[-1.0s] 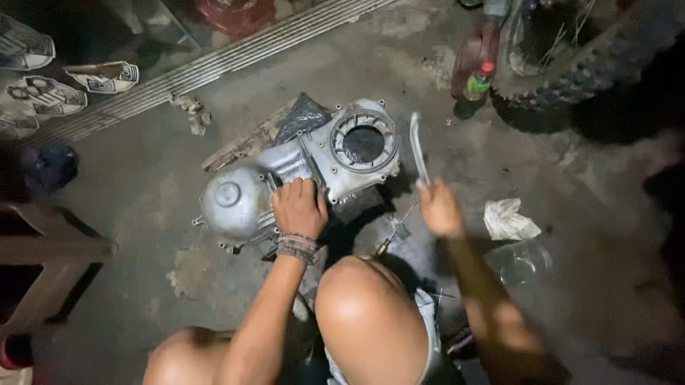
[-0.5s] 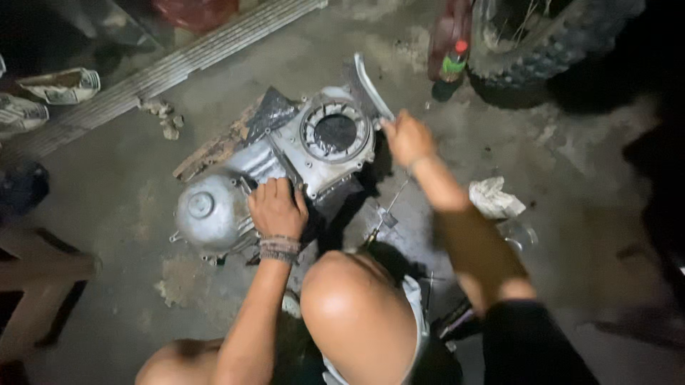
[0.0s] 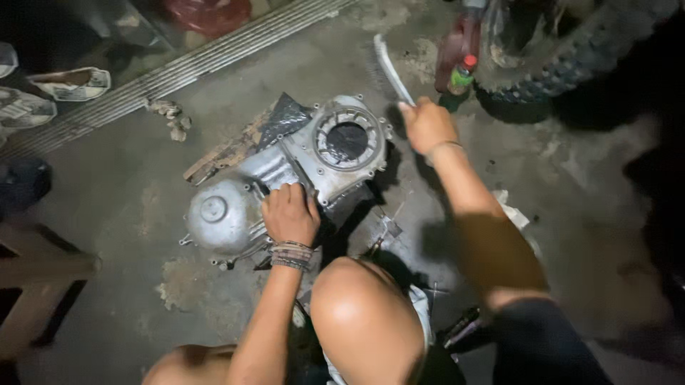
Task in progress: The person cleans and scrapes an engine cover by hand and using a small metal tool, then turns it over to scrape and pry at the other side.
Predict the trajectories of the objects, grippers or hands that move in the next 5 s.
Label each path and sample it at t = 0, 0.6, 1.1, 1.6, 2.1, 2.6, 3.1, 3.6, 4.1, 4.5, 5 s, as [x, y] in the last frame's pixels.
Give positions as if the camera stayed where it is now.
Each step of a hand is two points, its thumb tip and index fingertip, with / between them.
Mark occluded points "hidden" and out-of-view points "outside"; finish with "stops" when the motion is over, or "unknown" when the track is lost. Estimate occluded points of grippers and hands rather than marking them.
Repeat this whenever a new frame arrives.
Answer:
metal wire brush: [392, 74] [342, 88] [416, 133] [398, 124] [372, 122] [362, 129] [380, 127] [373, 80] [372, 105] [365, 153] [383, 163]
right hand: [406, 114]/[417, 120] [374, 85]/[389, 95] [435, 151]/[448, 155] [420, 148]/[438, 146] [420, 115]/[430, 116] [410, 120]/[420, 122] [403, 116]/[404, 106] [424, 70]/[433, 68] [409, 122]/[423, 113] [402, 166]/[417, 164] [412, 161]/[438, 157]

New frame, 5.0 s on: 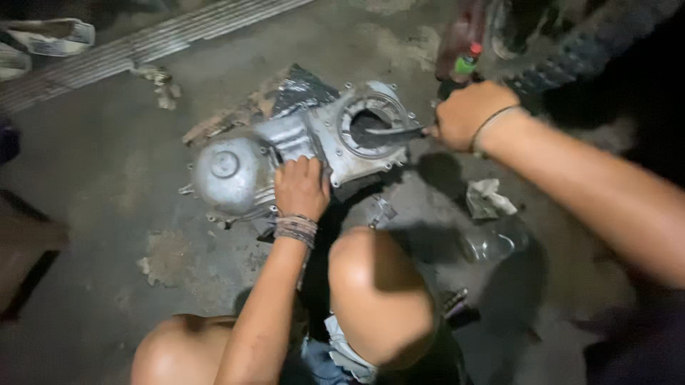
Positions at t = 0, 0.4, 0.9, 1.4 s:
metal wire brush: [396, 134] [408, 127] [380, 112] [416, 75]
right hand: [427, 132]/[451, 130] [419, 107]/[461, 83] [396, 76]/[411, 72] [426, 60]/[476, 56]

